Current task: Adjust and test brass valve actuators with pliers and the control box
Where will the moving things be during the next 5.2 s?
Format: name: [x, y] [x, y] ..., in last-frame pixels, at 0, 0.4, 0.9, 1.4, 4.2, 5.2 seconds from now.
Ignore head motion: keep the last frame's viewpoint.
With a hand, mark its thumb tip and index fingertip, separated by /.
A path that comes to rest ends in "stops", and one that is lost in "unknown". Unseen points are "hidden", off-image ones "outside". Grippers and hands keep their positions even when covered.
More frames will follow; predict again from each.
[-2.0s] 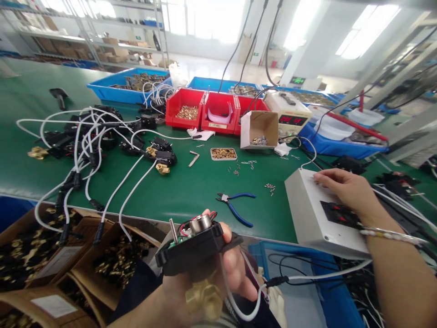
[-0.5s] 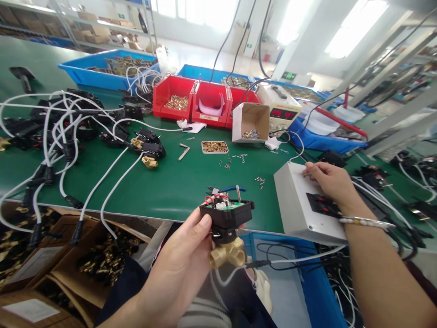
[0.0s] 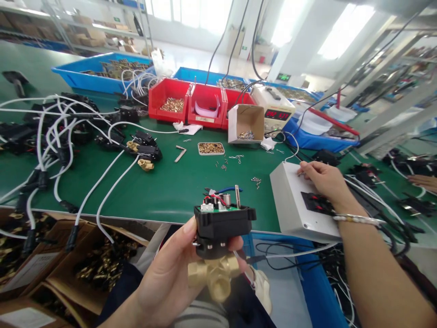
left hand: [190, 222]/[225, 218] [189, 224]/[226, 216] [191, 219]/[236, 221] [191, 220]/[235, 219] unknown

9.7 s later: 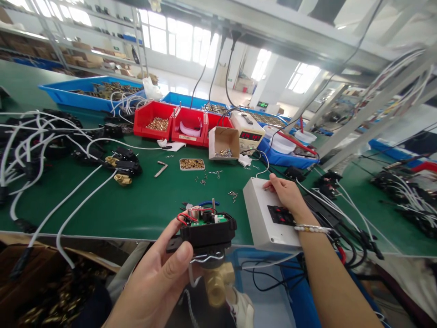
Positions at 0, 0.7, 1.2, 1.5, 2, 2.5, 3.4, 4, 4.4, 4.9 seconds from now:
black actuator with brass valve and white cable: [208, 250] [207, 252] [208, 250] [209, 255] [205, 249] [209, 244] [211, 258] stops
left hand: [191, 237]/[193, 218] [193, 239]/[191, 211] [219, 285]/[184, 217] [217, 290]/[189, 225] [203, 241]/[200, 219] [188, 233]/[192, 211] [191, 238]/[216, 234] stops
right hand: [270, 174]/[264, 188] [265, 176]/[262, 185] [264, 179]/[262, 185] [264, 179]/[262, 185] [263, 182]/[263, 185] [261, 183]/[262, 185] [262, 182]/[263, 186] [267, 174]/[264, 189] stops

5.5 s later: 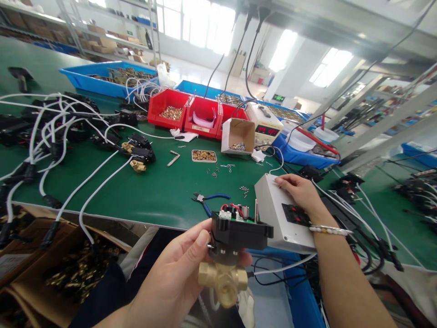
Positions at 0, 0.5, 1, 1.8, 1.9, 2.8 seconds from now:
black actuator with brass valve and white cable: [232, 251] [233, 252] [233, 252] [230, 253] [230, 253] [216, 233]
left hand: [210, 230]/[237, 228] [211, 229]/[240, 230] [210, 230]/[239, 228] [211, 230]/[237, 229] [211, 230]/[237, 229] [215, 228]/[205, 203]
right hand: [277, 180]/[275, 182] [279, 178]/[276, 182] [279, 177]/[276, 182] [279, 178]/[276, 182] [279, 178]/[276, 182] [300, 171]/[299, 170]

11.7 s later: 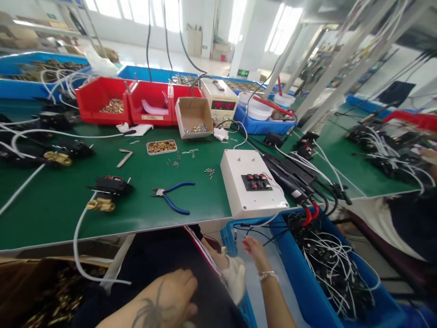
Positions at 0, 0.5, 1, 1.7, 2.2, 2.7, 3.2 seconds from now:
white test cable with black connector: [265, 222] [263, 221] [267, 255] [265, 249] [266, 245] [272, 238] [256, 235]
left hand: [185, 301]/[193, 293] [138, 260]/[129, 271] [162, 264]/[176, 254] [157, 272]/[165, 265] [151, 271]/[159, 266] [169, 265]/[172, 273] [103, 176]/[92, 174]
right hand: [245, 237]/[244, 239] [231, 220]/[233, 221] [216, 265]/[206, 252] [214, 276]/[197, 266] [206, 270]/[190, 263] [201, 258]/[185, 260] [254, 141]/[255, 142]

